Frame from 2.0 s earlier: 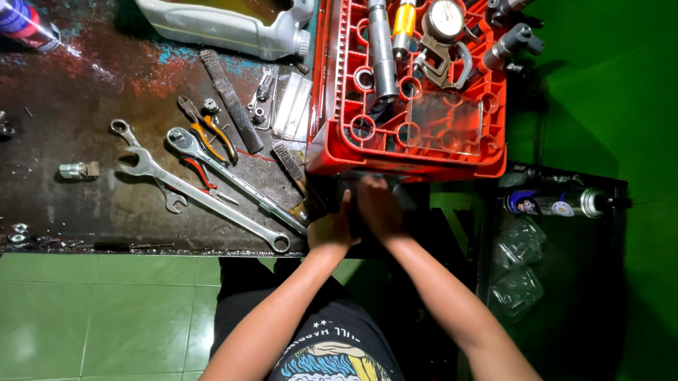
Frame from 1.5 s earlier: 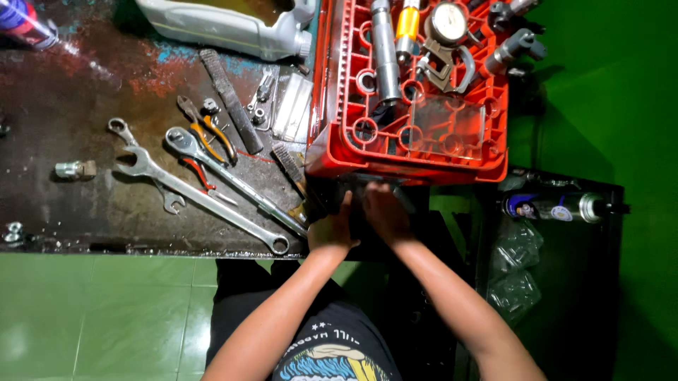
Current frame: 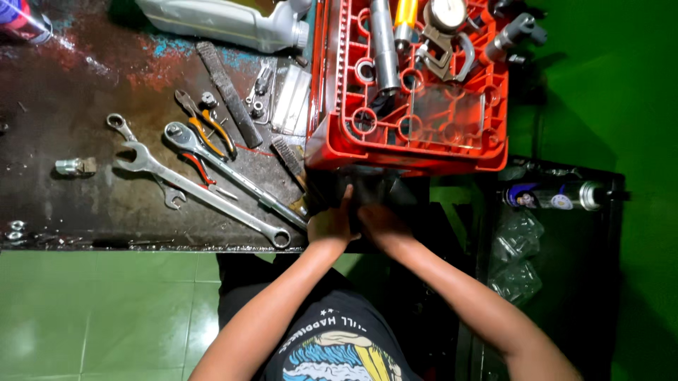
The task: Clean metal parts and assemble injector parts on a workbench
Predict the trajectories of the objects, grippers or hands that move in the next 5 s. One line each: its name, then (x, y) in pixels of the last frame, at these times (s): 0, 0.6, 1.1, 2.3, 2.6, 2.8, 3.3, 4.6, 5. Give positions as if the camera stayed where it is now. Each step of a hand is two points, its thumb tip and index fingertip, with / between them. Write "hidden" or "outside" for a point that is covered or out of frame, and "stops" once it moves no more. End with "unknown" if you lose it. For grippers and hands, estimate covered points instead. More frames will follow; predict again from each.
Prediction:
right hand: (364, 221)/(359, 209) (364, 201)/(366, 204) (366, 209)/(369, 208) (364, 203)/(365, 208) (360, 208)/(362, 212) (362, 199)/(363, 202) (366, 214)/(363, 209) (362, 218)/(361, 215) (369, 203)/(371, 206)

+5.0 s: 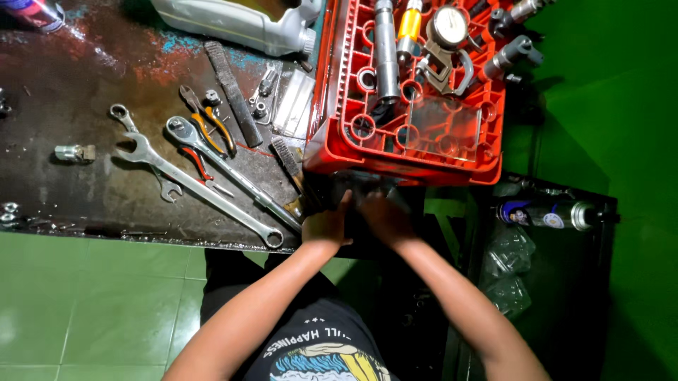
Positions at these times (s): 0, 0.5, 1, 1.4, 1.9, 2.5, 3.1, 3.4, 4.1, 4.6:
silver cylindrical injector nut: (74, 153) (74, 153) (74, 153) (74, 153) (74, 153) (74, 153) (74, 153) (74, 153) (74, 153) (60, 148)
tiny metal injector part: hidden hidden hidden hidden hidden (363, 225) outside (176, 25) (118, 83) (90, 152)
left hand: (352, 240)/(346, 191) (351, 240)/(346, 191) (352, 239)/(347, 191) (349, 241)/(344, 193) (349, 240)/(344, 192) (345, 241)/(343, 204) (106, 192)/(112, 175) outside (30, 125)/(31, 112) (66, 165)/(69, 146)
right hand: (364, 209)/(365, 212) (361, 215)/(360, 216) (356, 213)/(358, 214) (365, 210)/(364, 210) (367, 218)/(364, 214) (367, 221)/(378, 218) outside (263, 23)/(274, 20) (125, 79)/(125, 75) (93, 145)/(95, 145)

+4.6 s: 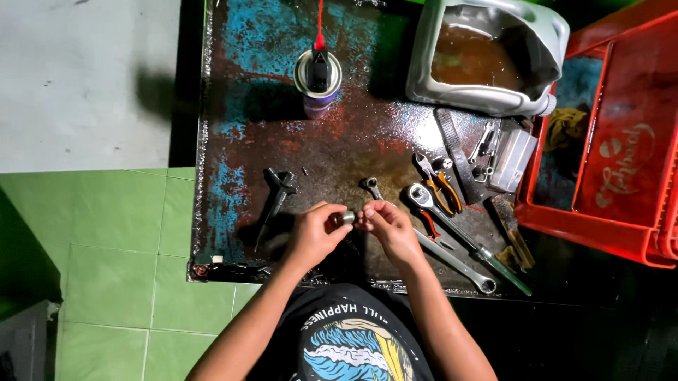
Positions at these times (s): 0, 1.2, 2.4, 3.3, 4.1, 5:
silver cylindrical injector nut: (345, 217) (342, 226) (302, 213) (285, 222) (305, 223) (293, 218)
dark steel injector body: (274, 204) (274, 204) (274, 204) (274, 204) (274, 204) (306, 196)
tiny metal injector part: (360, 216) (348, 220) (308, 212) hidden hidden hidden
left hand: (349, 230)/(347, 213) (341, 231)/(343, 217) (305, 223)/(302, 204) (293, 228)/(286, 212) (312, 231)/(311, 213) (306, 217)/(296, 208)
right hand: (363, 210)/(361, 209) (347, 224)/(362, 210) (310, 215)/(312, 210) (309, 228)/(313, 220) (313, 229)/(313, 220) (313, 218)/(317, 208)

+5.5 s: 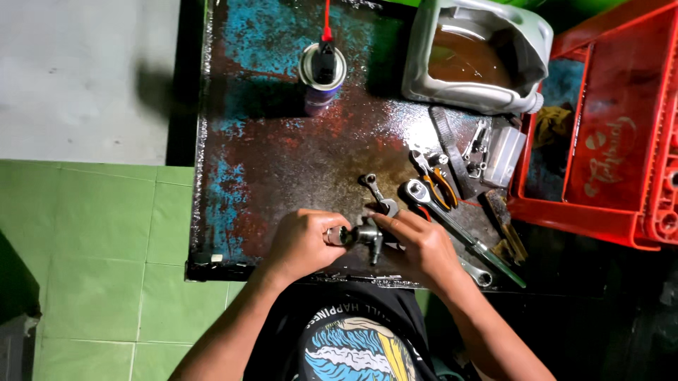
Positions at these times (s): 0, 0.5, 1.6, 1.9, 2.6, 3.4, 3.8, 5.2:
silver cylindrical injector nut: (336, 236) (350, 238) (435, 244) (527, 292) outside (513, 272) (386, 208) (334, 169)
dark steel injector body: (368, 236) (373, 238) (477, 267) (593, 339) outside (569, 337) (408, 239) (348, 188)
left hand: (349, 241)/(346, 235) (343, 241)/(350, 236) (418, 240)/(427, 232) (508, 298)/(512, 283) outside (491, 281)/(486, 262) (362, 201)/(371, 196) (313, 170)/(319, 164)
right hand: (386, 244)/(375, 217) (380, 250)/(378, 218) (456, 284)/(470, 247) (552, 345)/(619, 322) outside (549, 371)/(593, 336) (411, 239)/(400, 241) (354, 170)/(363, 192)

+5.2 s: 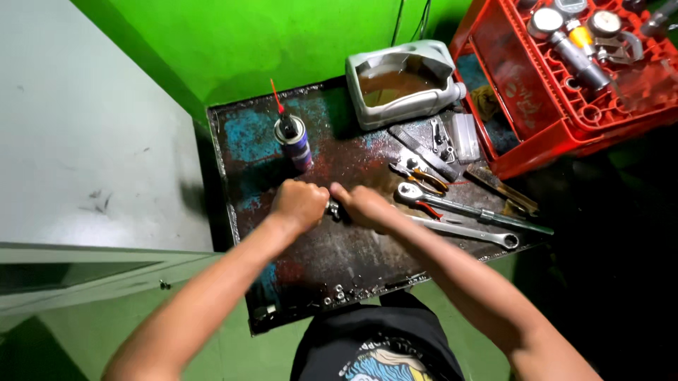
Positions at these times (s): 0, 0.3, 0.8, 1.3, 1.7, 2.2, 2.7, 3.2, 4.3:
silver cylindrical injector nut: (331, 205) (335, 208) (342, 212) (343, 225) (341, 224) (356, 238) (319, 278) (317, 270) (326, 268)
dark steel injector body: (341, 210) (331, 205) (354, 220) (355, 234) (350, 228) (354, 223) (324, 235) (303, 226) (314, 232)
small combination wrench: (384, 210) (384, 210) (384, 210) (384, 210) (384, 210) (384, 210) (384, 210) (366, 237) (361, 250)
large combination wrench: (450, 229) (450, 229) (450, 229) (450, 229) (450, 229) (450, 229) (450, 229) (450, 229) (414, 235)
left hand: (316, 212)/(318, 206) (319, 211)/(318, 209) (333, 199)/(332, 202) (333, 207)/(332, 212) (333, 213)/(332, 217) (348, 238)/(353, 213) (334, 246)/(340, 243) (316, 237)/(322, 229) (326, 245)/(319, 250)
right hand: (335, 190)/(351, 205) (327, 194)/(339, 192) (340, 201)/(353, 228) (338, 211)/(345, 242) (342, 208)/(352, 237) (352, 233)/(358, 223) (362, 246)/(359, 242) (394, 257)/(392, 251) (431, 245)/(422, 237)

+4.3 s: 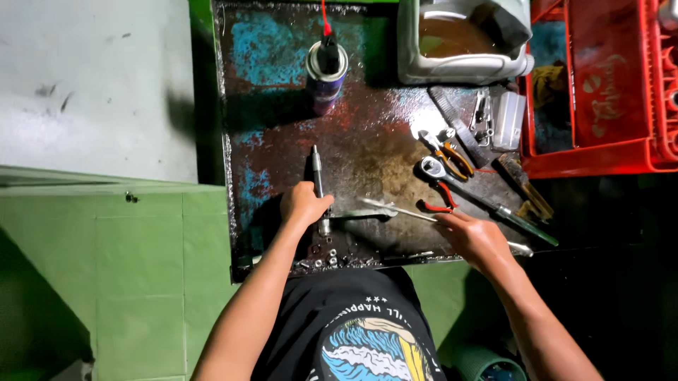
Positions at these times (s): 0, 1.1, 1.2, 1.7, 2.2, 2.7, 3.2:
silver cylindrical injector nut: (324, 226) (326, 231) (325, 231) (323, 236) (324, 233) (325, 229) (374, 221)
dark steel injector body: (319, 184) (320, 186) (320, 186) (321, 185) (320, 174) (320, 175) (355, 195)
large combination wrench: (443, 223) (422, 223) (427, 224) (417, 227) (412, 238) (440, 225) (434, 195)
left hand: (329, 202)/(320, 204) (329, 200)/(321, 204) (328, 201)/(321, 204) (329, 200)/(321, 195) (323, 174)/(317, 170) (330, 178)/(317, 184) (370, 182)/(365, 197)
right hand: (444, 229)/(436, 219) (432, 227)/(442, 233) (433, 227)/(444, 233) (442, 234)/(438, 232) (446, 244)/(459, 242) (474, 238)/(489, 235) (469, 224)/(488, 221)

